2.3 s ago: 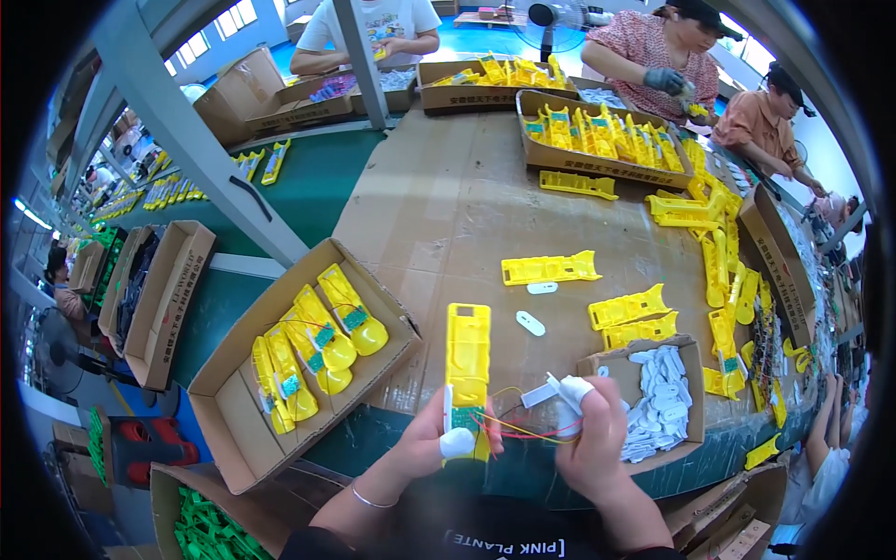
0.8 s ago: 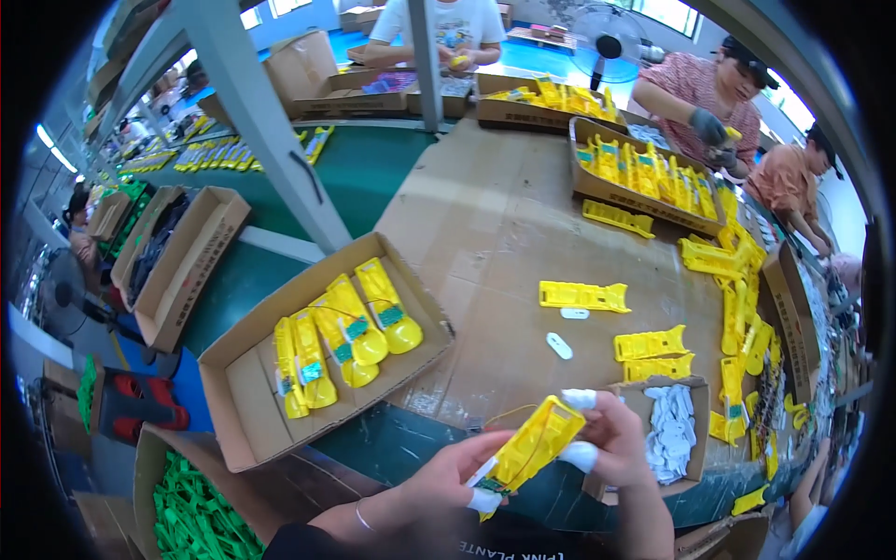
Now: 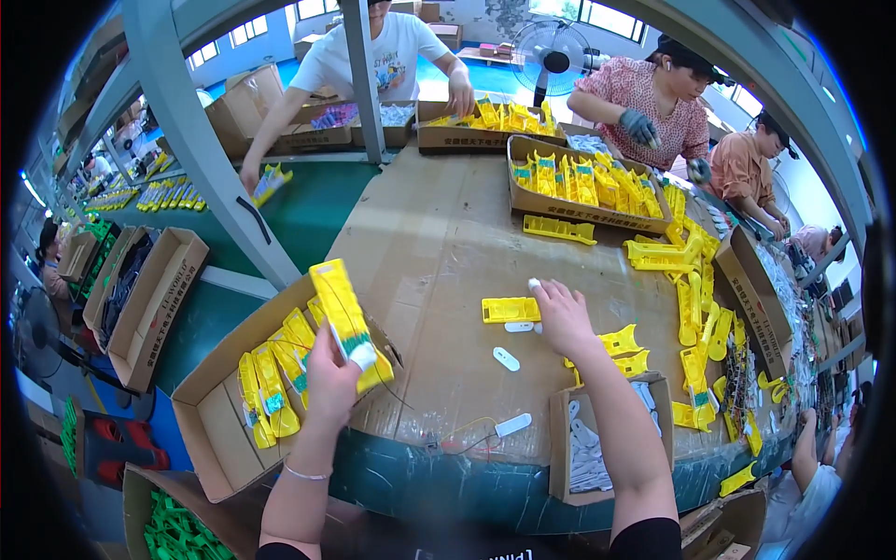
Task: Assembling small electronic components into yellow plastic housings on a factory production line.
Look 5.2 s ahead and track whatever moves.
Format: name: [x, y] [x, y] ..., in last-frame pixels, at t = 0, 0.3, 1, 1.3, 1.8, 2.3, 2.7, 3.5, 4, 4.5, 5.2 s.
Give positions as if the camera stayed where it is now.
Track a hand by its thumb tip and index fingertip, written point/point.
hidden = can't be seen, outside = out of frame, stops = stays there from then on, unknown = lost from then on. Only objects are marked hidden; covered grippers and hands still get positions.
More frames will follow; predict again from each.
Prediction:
yellow plastic housing: [521, 309] [506, 307] [484, 394] [483, 401] [465, 407] [454, 418] [372, 405] [412, 416] [432, 397] [444, 399] [458, 404]
small circuit board with wires and white tab: [493, 431] [493, 431] [493, 431] [493, 431] [493, 431] [493, 431] [448, 437] [459, 446] [451, 448] [435, 436] [446, 449]
small white plastic slider: hidden hidden [616, 393] [569, 419] [550, 402] [464, 447] [386, 435] [421, 438] [419, 421] hidden hidden
left hand: [368, 358]/[348, 321] [463, 407]/[440, 355] [482, 449]/[455, 383] [475, 451]/[445, 385] [461, 464]/[437, 397] [466, 474]/[442, 407] [396, 450]/[379, 397] [427, 451]/[427, 405] [407, 427]/[443, 401] [414, 427]/[447, 410] [443, 443]/[454, 418]
right hand: [534, 317]/[532, 291] [525, 357]/[518, 337] [631, 413]/[627, 402] [578, 434]/[574, 424] [546, 404]/[546, 390] [464, 454]/[469, 442] [464, 429]/[460, 416] [468, 446]/[470, 433] [464, 448]/[472, 435] [454, 449]/[457, 436] [461, 462]/[464, 450]

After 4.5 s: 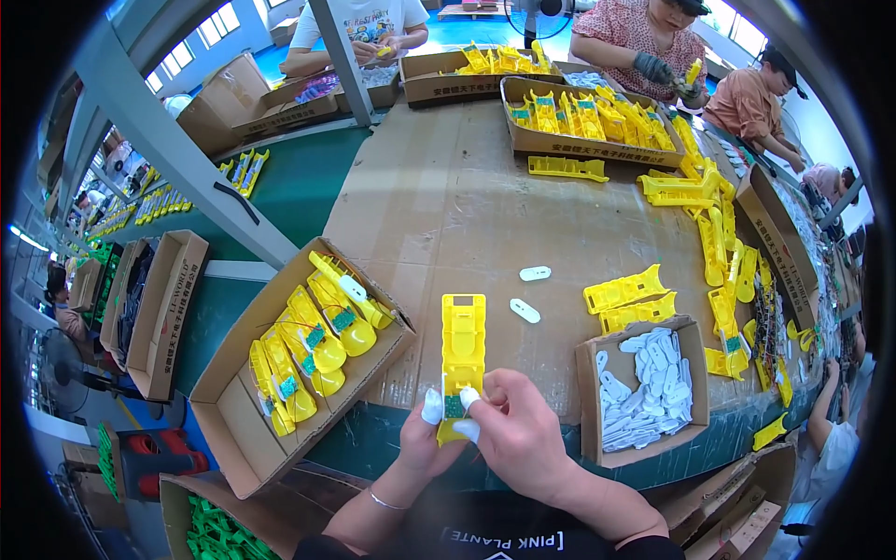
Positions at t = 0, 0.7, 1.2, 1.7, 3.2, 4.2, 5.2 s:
yellow plastic housing: [462, 364] [477, 368] [488, 386] [444, 326] [445, 372] [461, 423] [249, 433]
small circuit board with wires and white tab: [455, 406] [469, 419] [456, 397] [442, 372] [467, 418] [442, 466] [253, 451]
cardboard box of white plastic pieces: [644, 389] [644, 389] [644, 389] [644, 389] [644, 389] hidden [629, 376]
left hand: [434, 397]/[468, 374] [465, 412]/[477, 382] [483, 441]/[487, 404] [450, 380]/[439, 330] [496, 428]/[463, 397] [490, 466]/[497, 396] [359, 439]/[330, 410]
right hand: [478, 418]/[479, 404] [487, 430]/[488, 417] [496, 444]/[505, 399] [525, 453]/[509, 453] [477, 448]/[496, 427] [530, 393]/[528, 345] [562, 442]/[574, 414]

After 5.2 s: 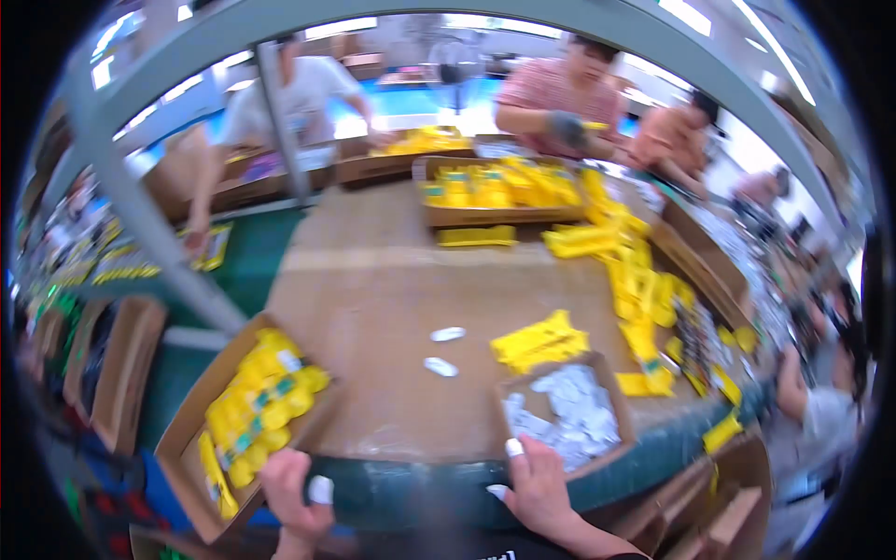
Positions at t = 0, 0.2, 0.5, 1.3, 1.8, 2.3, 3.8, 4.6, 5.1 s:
yellow housing with circuit board: [647, 357] [647, 357] [647, 357] [647, 357] [647, 357] [647, 357] [647, 357] [640, 357] [623, 326]
bundle of wired circuit boards: [696, 343] [696, 343] [696, 343] [699, 344] [687, 341] [687, 342] [667, 360] [714, 343] [689, 341]
cardboard box of white plastic pieces: [566, 417] [590, 420] [587, 416] [608, 413] stops
empty yellow plastic housing: [529, 337] [529, 337] [529, 337] [529, 337] [579, 306] stops
empty yellow plastic housing: [546, 353] [546, 353] [546, 353] [546, 353] [590, 340] stops
left hand: [327, 478]/[301, 453] [458, 447]/[444, 411] [455, 405]/[443, 362] [491, 390]/[492, 354] [563, 368]/[561, 337] [427, 413]/[429, 385] [413, 459]/[414, 452] [610, 345]/[625, 341] [586, 328]/[595, 323]
right hand: [511, 480]/[517, 454] [545, 483]/[551, 475] [540, 488]/[544, 475] [688, 370]/[709, 341] [696, 333]/[699, 314] [703, 350]/[705, 317] [689, 346]/[697, 326] [730, 358]/[734, 337] [695, 363]/[710, 335]

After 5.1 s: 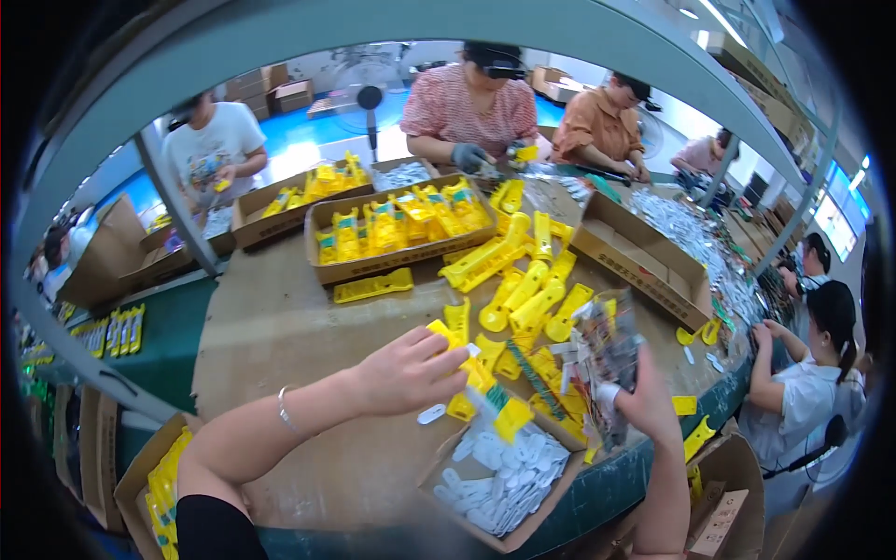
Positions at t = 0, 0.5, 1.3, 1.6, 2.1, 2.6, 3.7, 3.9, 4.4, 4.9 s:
yellow housing with circuit board: [480, 381] [194, 521] [415, 531] [504, 541] [503, 557] [379, 557] [261, 486] [264, 486] [256, 482] [239, 473]
bundle of wired circuit boards: [602, 357] [607, 353] [559, 388] stops
left hand: [443, 383]/[451, 378] [206, 518]/[202, 517] [375, 527]/[381, 527] [451, 558]/[457, 546] [429, 555]/[435, 544] [339, 535]/[365, 500] [269, 471]/[287, 452] [266, 465]/[293, 454] [255, 458]/[291, 445] [244, 450]/[271, 438]
right hand: [611, 385]/[628, 346] [643, 339]/[635, 322] [465, 548]/[475, 488] outside/[556, 494] outside/[526, 509] [460, 527]/[394, 501] [367, 527]/[364, 516] [366, 538]/[343, 505] [363, 558]/[332, 512] [342, 539]/[329, 500]

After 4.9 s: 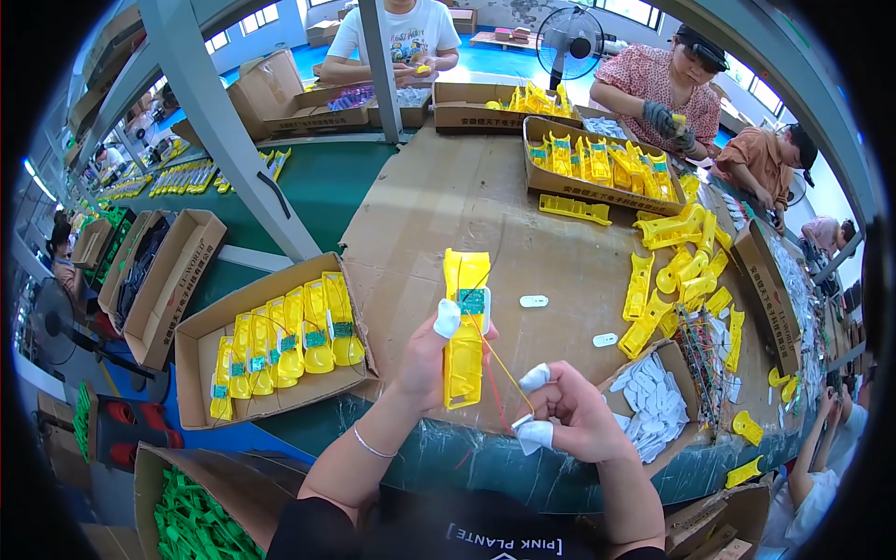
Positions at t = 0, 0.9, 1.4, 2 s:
yellow housing with circuit board: [465, 330] [463, 376] [466, 382] [511, 435]
left hand: [452, 310]/[481, 307] [474, 389]/[449, 348] [474, 404]/[450, 355] [500, 424]/[528, 411]
right hand: [525, 435]/[528, 388] [537, 383]/[554, 375] [532, 390]/[540, 365] [533, 395]/[536, 363]

